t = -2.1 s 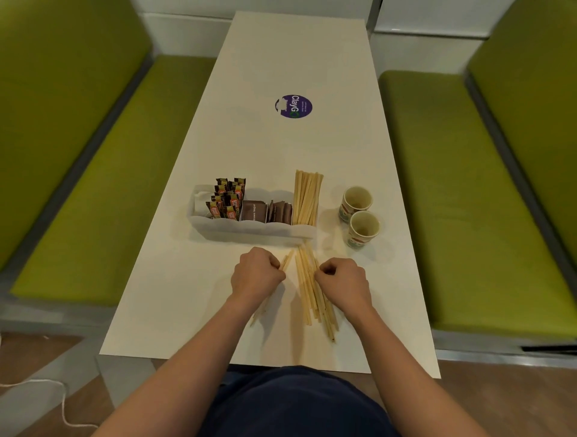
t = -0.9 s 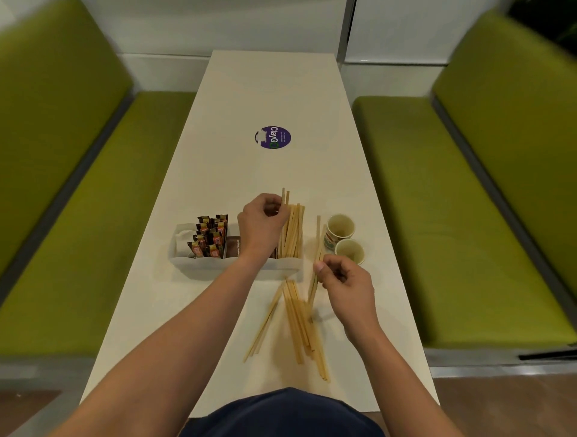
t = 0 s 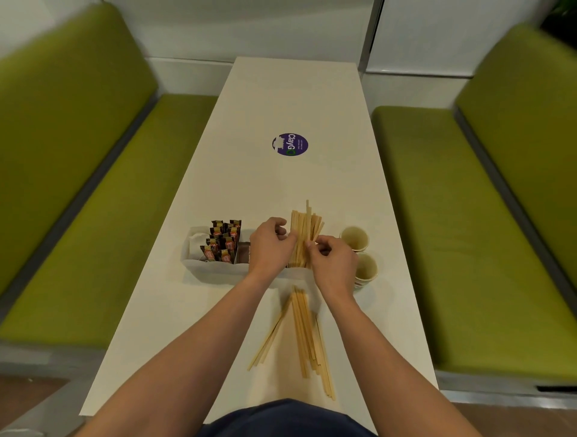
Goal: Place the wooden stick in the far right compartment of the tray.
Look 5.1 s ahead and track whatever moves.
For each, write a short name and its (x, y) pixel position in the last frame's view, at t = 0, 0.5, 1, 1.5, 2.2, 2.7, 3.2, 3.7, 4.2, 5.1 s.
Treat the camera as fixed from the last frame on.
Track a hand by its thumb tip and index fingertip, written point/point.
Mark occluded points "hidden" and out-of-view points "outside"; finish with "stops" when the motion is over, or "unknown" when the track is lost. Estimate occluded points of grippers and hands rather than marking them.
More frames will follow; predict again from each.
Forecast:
wooden stir stick: (272, 331) (272, 331) (272, 331) (274, 327) (269, 324) (267, 325) (287, 247) (296, 240) hidden hidden
small bunch of wooden sticks: hidden hidden hidden (311, 330) (312, 322) (318, 304) (335, 284) (326, 230) (311, 237) (298, 249)
left hand: (293, 229)/(286, 223) (301, 231)/(296, 210) (291, 243)/(283, 224) (282, 321)/(272, 322) (262, 326)/(261, 323) (259, 329)/(258, 324) (285, 244)/(287, 243) (301, 240)/(297, 235) (293, 240)/(294, 231) (287, 317)/(276, 307)
right hand: (311, 239)/(312, 244) (319, 237)/(319, 228) (323, 253)/(326, 237) (308, 327)/(316, 327) (313, 319)/(312, 321) (319, 305)/(316, 307) (335, 292)/(334, 288) (326, 234)/(326, 235) (313, 241)/(309, 252) (303, 258)/(307, 265)

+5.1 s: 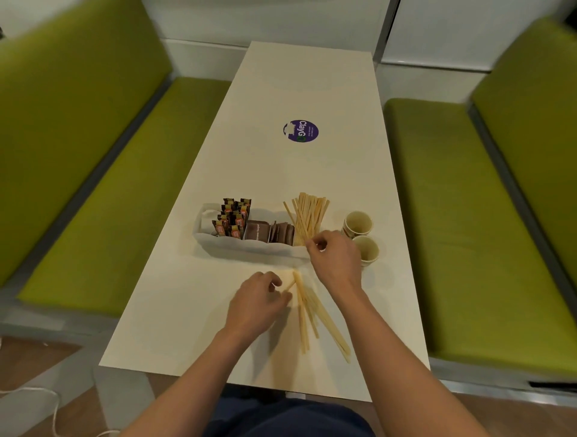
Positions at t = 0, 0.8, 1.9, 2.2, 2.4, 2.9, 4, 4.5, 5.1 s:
wooden stir stick: (278, 297) (275, 299) (296, 216) (303, 220) hidden hidden hidden hidden hidden
small bunch of wooden sticks: (328, 323) (328, 323) (339, 272) (346, 223) (329, 211) (314, 221) hidden hidden hidden
wooden stir stick: hidden hidden (326, 313) (326, 313) (326, 313) (326, 313) (326, 313) (326, 313) (317, 301)
left hand: (289, 291)/(280, 282) (284, 300)/(276, 293) (291, 215)/(293, 211) (300, 221)/(299, 215) (297, 225)/(297, 218) (293, 223)/(282, 218) (301, 207)/(302, 215) (289, 216)/(287, 220) (312, 300)/(293, 304)
right hand: (308, 237)/(311, 244) (307, 269)/(315, 277) (344, 262)/(341, 263) (353, 217)/(351, 219) (338, 201)/(336, 203) (326, 214)/(324, 217) (319, 208)/(307, 212) (325, 227)/(319, 235) (317, 299)/(319, 292)

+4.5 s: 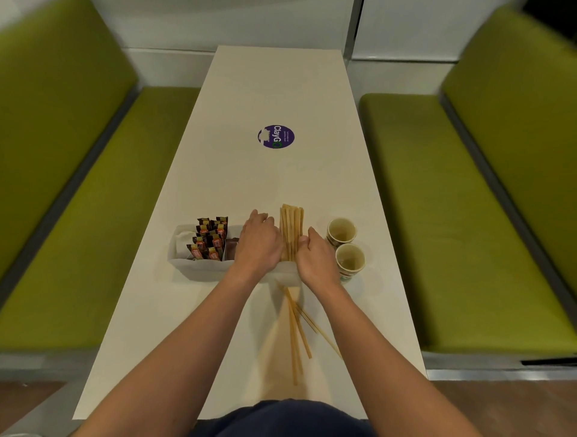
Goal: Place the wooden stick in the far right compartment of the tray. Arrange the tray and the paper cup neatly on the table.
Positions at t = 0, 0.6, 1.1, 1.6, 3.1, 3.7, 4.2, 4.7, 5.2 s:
few wooden sticks: (295, 337) (297, 332) (276, 320) (265, 321) (284, 235) hidden hidden hidden hidden
wooden stir stick: (317, 329) (307, 317) (307, 311) (307, 305) (298, 221) hidden hidden hidden hidden
left hand: (269, 230)/(269, 234) (302, 317)/(282, 323) (263, 326)/(267, 320) (258, 333)/(261, 321) (284, 239)/(271, 231) (282, 229)/(268, 204) (281, 223)/(287, 215) (275, 230)/(278, 225) (266, 234)/(264, 213)
right hand: (308, 239)/(303, 248) (306, 316)/(309, 306) (311, 310)/(315, 319) (310, 313)/(311, 313) (300, 232)/(298, 232) (308, 218)/(318, 208) (303, 220)/(300, 207) (304, 232)/(293, 223) (293, 230)/(306, 213)

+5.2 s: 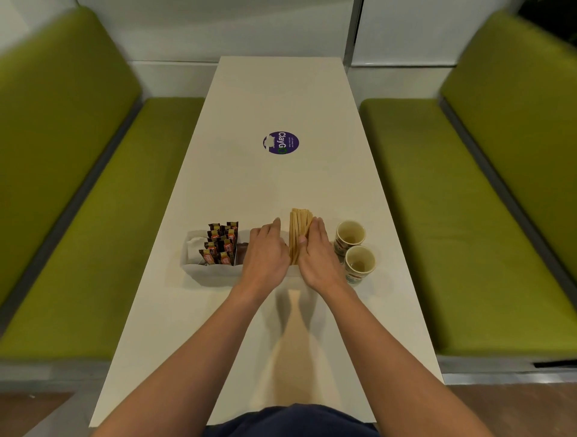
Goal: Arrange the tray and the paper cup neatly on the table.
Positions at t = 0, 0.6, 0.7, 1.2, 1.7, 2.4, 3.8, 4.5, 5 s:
white plastic compartment tray: (247, 260) (247, 260) (247, 260) (247, 259) (228, 201) (227, 185) stops
printed paper cup: (359, 264) (359, 264) (359, 264) (359, 264) (359, 264) (359, 264) (365, 268) (304, 172) (293, 180)
left hand: (277, 238)/(273, 218) (219, 278)/(196, 245) (207, 284)/(163, 259) (204, 273)/(190, 244) (189, 211)/(183, 192) (191, 193)/(188, 178) (373, 282)/(357, 255) (304, 185)/(299, 159) (297, 188)/(291, 173)
right hand: (304, 234)/(316, 217) (292, 267)/(327, 241) (291, 276)/(328, 244) (293, 267)/(309, 238) (273, 207)/(286, 182) (265, 193)/(278, 174) (367, 285)/(370, 251) (299, 185)/(306, 162) (293, 192)/(297, 173)

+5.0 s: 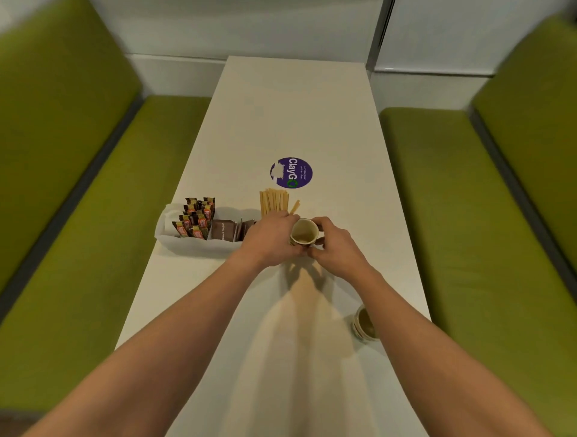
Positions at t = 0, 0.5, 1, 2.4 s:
printed paper cup: (365, 324) (365, 324) (365, 324) (334, 236)
left hand: (308, 248)/(301, 224) (304, 262)/(303, 233) (379, 352)/(355, 295) (339, 245)/(329, 212)
right hand: (302, 251)/(309, 224) (343, 246)/(358, 211) (379, 351)/(392, 305) (338, 247)/(342, 225)

